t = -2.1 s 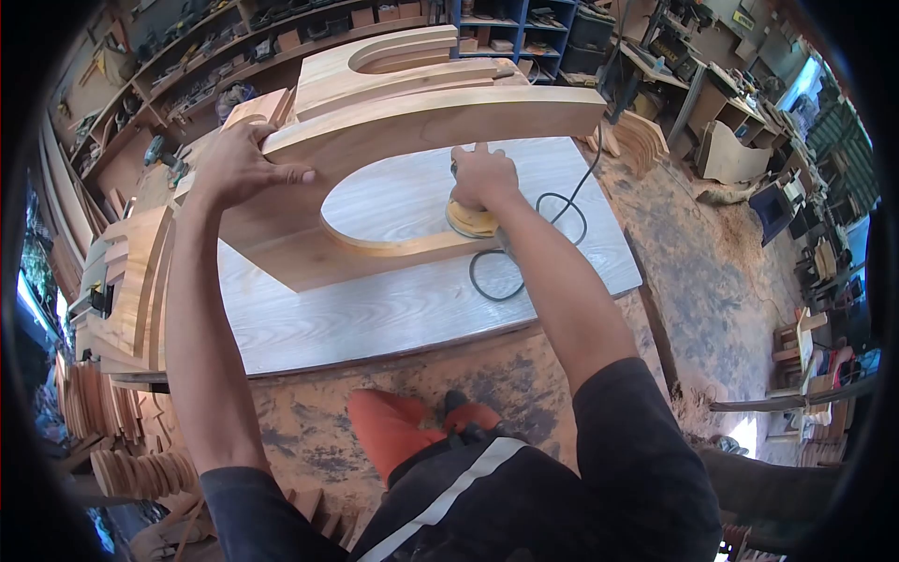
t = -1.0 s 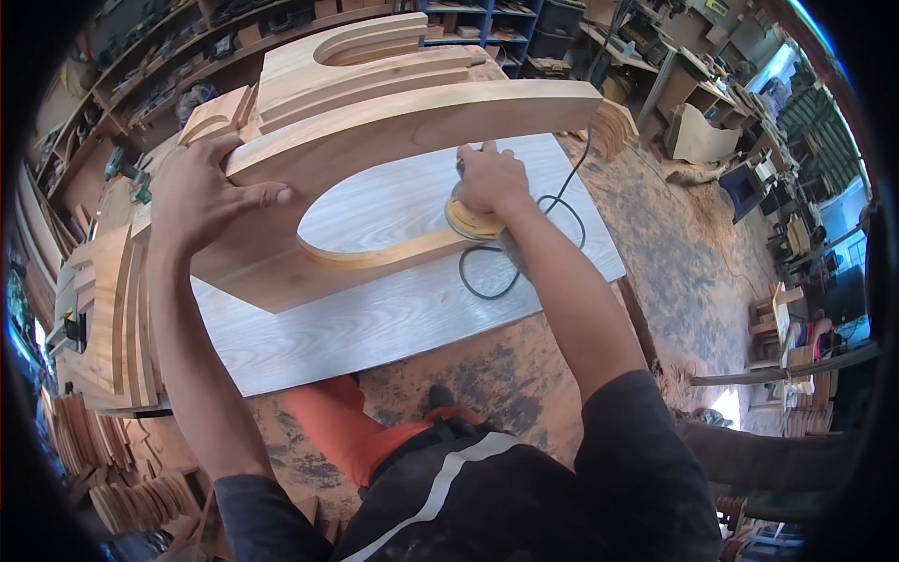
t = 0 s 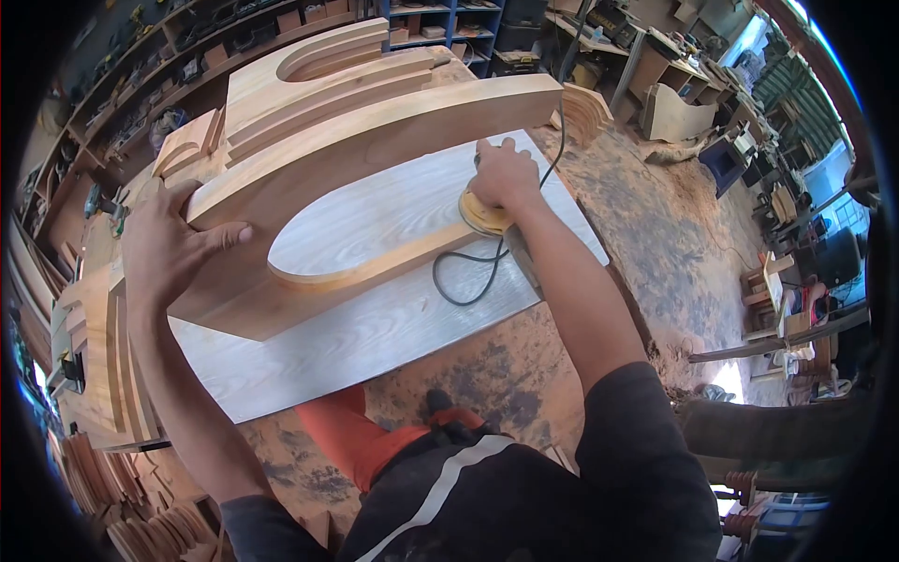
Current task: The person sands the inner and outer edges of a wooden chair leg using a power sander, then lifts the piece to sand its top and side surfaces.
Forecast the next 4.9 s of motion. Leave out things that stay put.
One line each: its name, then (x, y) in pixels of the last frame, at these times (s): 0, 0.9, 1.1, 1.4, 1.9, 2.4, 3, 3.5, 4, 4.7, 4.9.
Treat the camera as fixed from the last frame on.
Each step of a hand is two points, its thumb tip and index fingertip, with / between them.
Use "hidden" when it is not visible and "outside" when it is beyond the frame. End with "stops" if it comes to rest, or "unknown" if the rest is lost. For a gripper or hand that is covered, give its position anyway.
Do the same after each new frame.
yellow and black power sander: (490, 204) (416, 241) (373, 260) (390, 254) (373, 260) (381, 250) (379, 254) (378, 253) (367, 261) (376, 258) (369, 269)
left hand: (253, 238)/(207, 199) (258, 237)/(207, 212) (258, 242)/(205, 219) (254, 247)/(201, 218) (255, 242)/(204, 205) (254, 246)/(204, 215) stops
right hand: (482, 181)/(486, 157) (403, 220)/(395, 193) (359, 248)/(343, 220) (379, 240)/(362, 211) (360, 247)/(340, 229) (369, 244)/(351, 225) (373, 244)/(350, 230) (372, 246)/(348, 230) (366, 259)/(343, 239) (374, 254)/(352, 239) (369, 263)/(343, 248)

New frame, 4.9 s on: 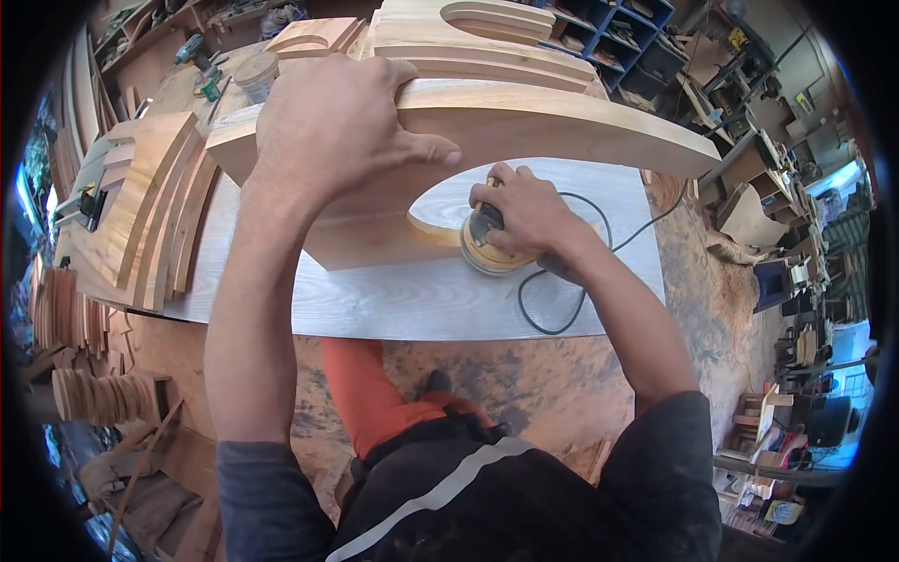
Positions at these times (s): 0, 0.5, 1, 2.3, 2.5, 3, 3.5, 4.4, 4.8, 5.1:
yellow and black power sander: (497, 239) (499, 236) (508, 229) (516, 232) (503, 230) (496, 239) (508, 236) (500, 226) (503, 232) (502, 239)
left hand: (447, 157)/(393, 99) (443, 160)/(398, 90) (440, 161)/(395, 93) (446, 163)/(386, 101) (442, 153)/(387, 94) (441, 158)/(399, 89) (447, 162)/(374, 108) stops
right hand: (501, 234)/(480, 208) (502, 229)/(480, 204) (509, 223)/(491, 198) (518, 226)/(504, 178) (506, 225)/(493, 175) (492, 225)/(488, 185) (504, 219)/(502, 182) (497, 211)/(494, 173) (499, 217)/(497, 181) (499, 220)/(496, 183)

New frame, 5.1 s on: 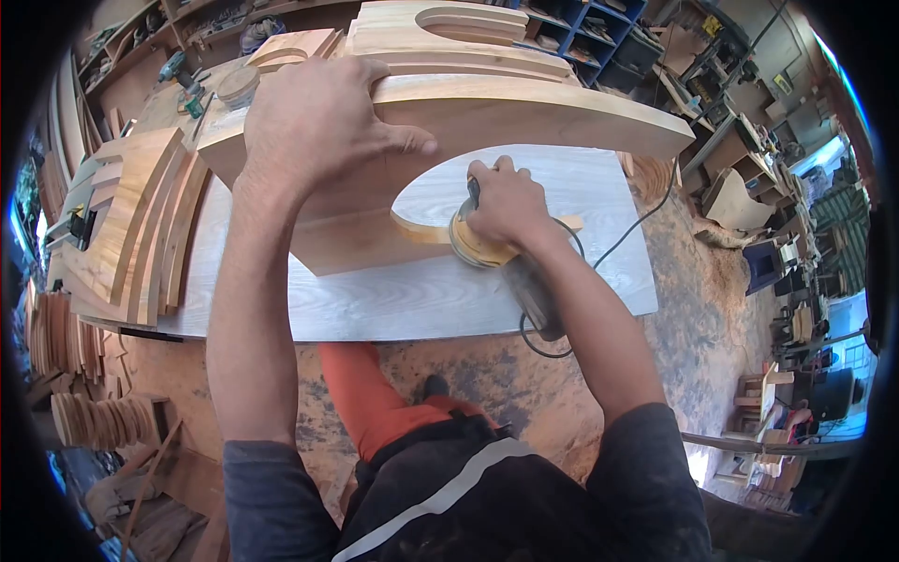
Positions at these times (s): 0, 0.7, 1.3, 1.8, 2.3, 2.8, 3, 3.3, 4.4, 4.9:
yellow and black power sander: (486, 232) (489, 234) (492, 228) (509, 221) (538, 222) (484, 229) (489, 230) (488, 229) (464, 229) (450, 225)
right hand: (481, 213)/(476, 178) (482, 217)/(475, 182) (491, 207)/(484, 174) (508, 199)/(506, 169) (537, 199)/(538, 171) (480, 213)/(474, 177) (482, 209)/(476, 177) (479, 210)/(471, 177) (465, 221)/(448, 186) (454, 215)/(447, 179)

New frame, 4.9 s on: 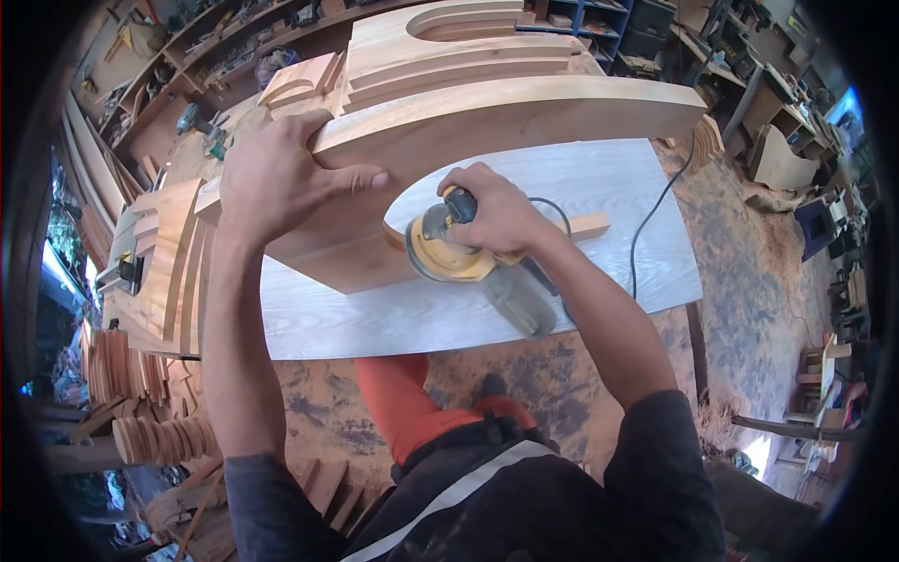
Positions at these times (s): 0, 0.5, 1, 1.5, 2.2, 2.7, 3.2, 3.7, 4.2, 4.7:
yellow and black power sander: (452, 240) (468, 241) (455, 240) (450, 246) (468, 250) (445, 242) (460, 248) (492, 235) (480, 250) (483, 252)
left hand: (386, 183)/(326, 147) (382, 190)/(326, 150) (382, 190)/(326, 150) (382, 193)/(327, 148) (380, 194)/(323, 152) (376, 197)/(323, 150) (378, 199)/(324, 151) (371, 199)/(320, 150) stops
right hand: (453, 231)/(444, 194) (459, 240)/(448, 200) (461, 236)/(446, 201) (459, 245)/(442, 208) (469, 246)/(447, 213) (452, 242)/(433, 207) (457, 240)/(436, 209) (483, 229)/(468, 200) (477, 246)/(452, 219) (479, 247)/(457, 221)

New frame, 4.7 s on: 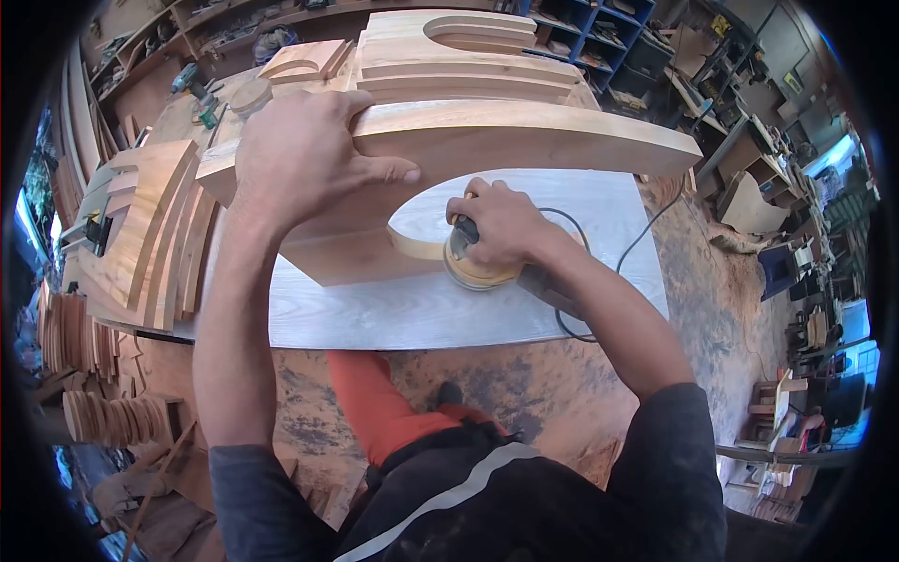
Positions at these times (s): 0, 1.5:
right hand: (481, 248)/(461, 220) (480, 231)/(465, 201)

